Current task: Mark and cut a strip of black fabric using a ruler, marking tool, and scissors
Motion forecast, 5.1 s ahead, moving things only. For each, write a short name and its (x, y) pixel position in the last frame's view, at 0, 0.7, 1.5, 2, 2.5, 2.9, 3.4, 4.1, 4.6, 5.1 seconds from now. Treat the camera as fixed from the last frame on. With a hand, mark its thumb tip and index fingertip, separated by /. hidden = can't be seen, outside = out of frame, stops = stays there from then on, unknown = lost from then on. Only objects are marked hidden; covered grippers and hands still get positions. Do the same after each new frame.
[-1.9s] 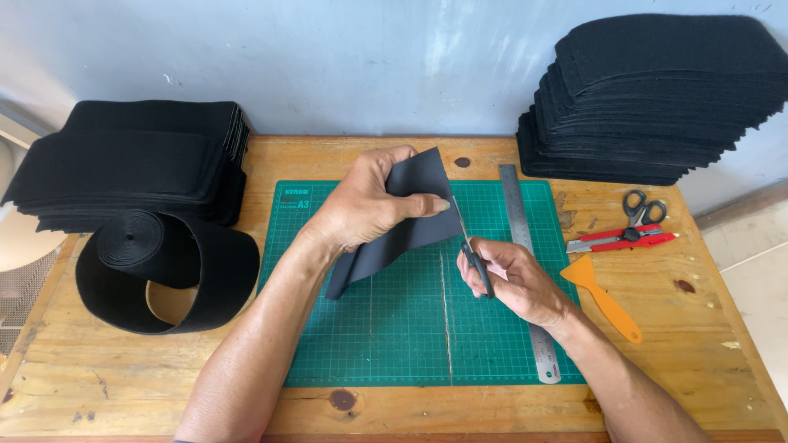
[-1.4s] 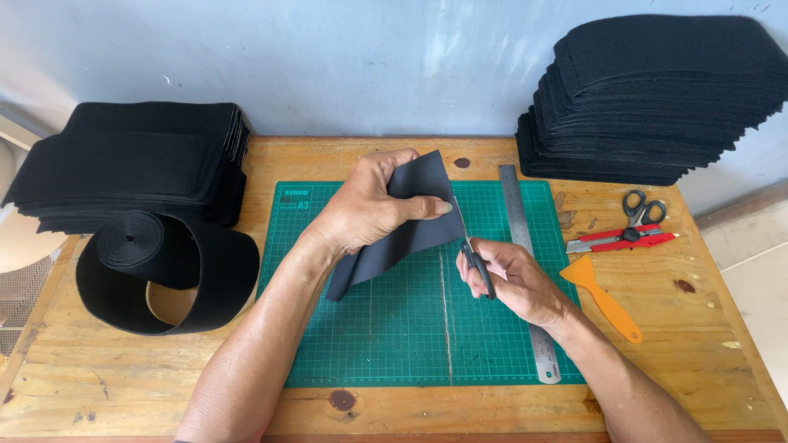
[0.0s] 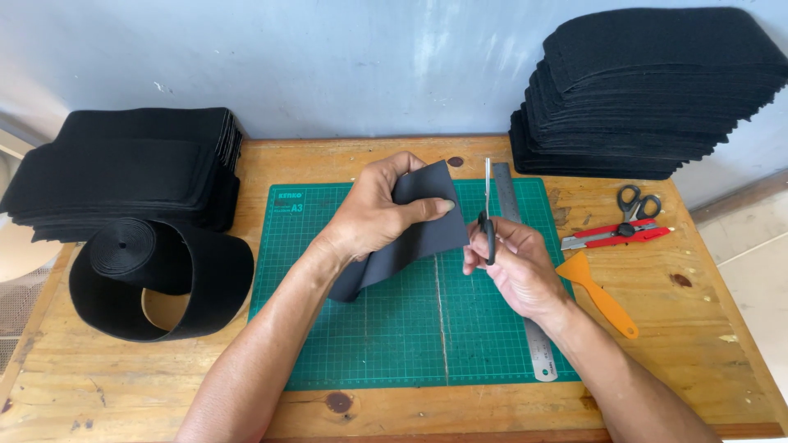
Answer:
black fabric strip: (409, 234) (402, 224) (400, 222) (401, 219) (397, 227) (399, 226) (402, 231) (405, 234) (407, 231) (410, 237)
black-handled scissors: (486, 217) (473, 232) (472, 236) (469, 239) (464, 244) (464, 243) (465, 243) (468, 241) stops
left hand: (442, 204)/(433, 192) (430, 191)/(400, 161) (427, 189)/(402, 162) (427, 185)/(422, 178) (422, 193)/(414, 174) (428, 196)/(419, 170) (432, 201)/(423, 176) (437, 206)/(428, 181) (436, 195)/(428, 183) (443, 202)/(435, 190)
right hand: (473, 239)/(471, 247) (470, 254)/(468, 270) (470, 258)/(464, 274) (466, 261)/(462, 276) (460, 269)/(460, 285) stops

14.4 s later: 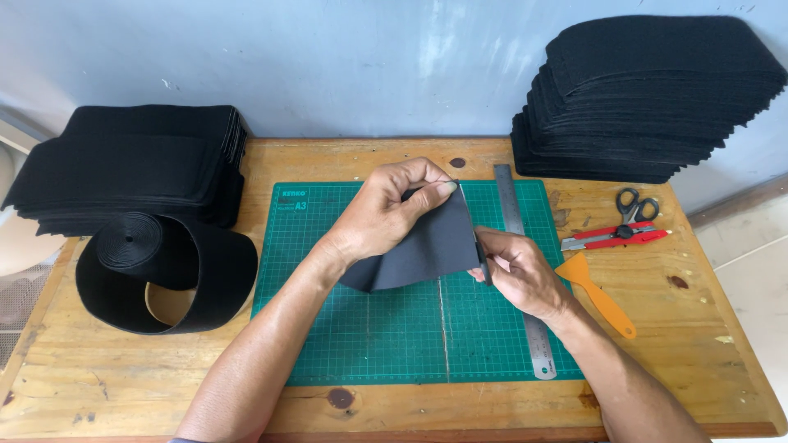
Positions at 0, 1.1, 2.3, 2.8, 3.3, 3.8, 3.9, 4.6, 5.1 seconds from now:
black fabric strip: (417, 240) (418, 241) (401, 235) (404, 240) (404, 239) (412, 252) (414, 254) (380, 229) (380, 233)
black-handled scissors: (475, 235) (477, 231) (467, 242) (468, 244) (468, 243) (496, 221) (498, 219) (466, 246) (466, 249)
left hand: (446, 189)/(453, 198) (447, 193)/(454, 202) (439, 208)/(427, 165) (444, 216)/(433, 172) (441, 214)/(431, 173) (451, 226)/(441, 180) (452, 236)/(444, 187) (421, 210)/(410, 162) (420, 215)/(413, 170)
right hand: (464, 265)/(475, 282) (473, 252)/(476, 275) (458, 272)/(467, 284) (460, 269)/(469, 285) (458, 270)/(468, 286) (475, 245)/(477, 239) (476, 244)/(480, 236) (467, 274)/(475, 285) (460, 275)/(471, 291)

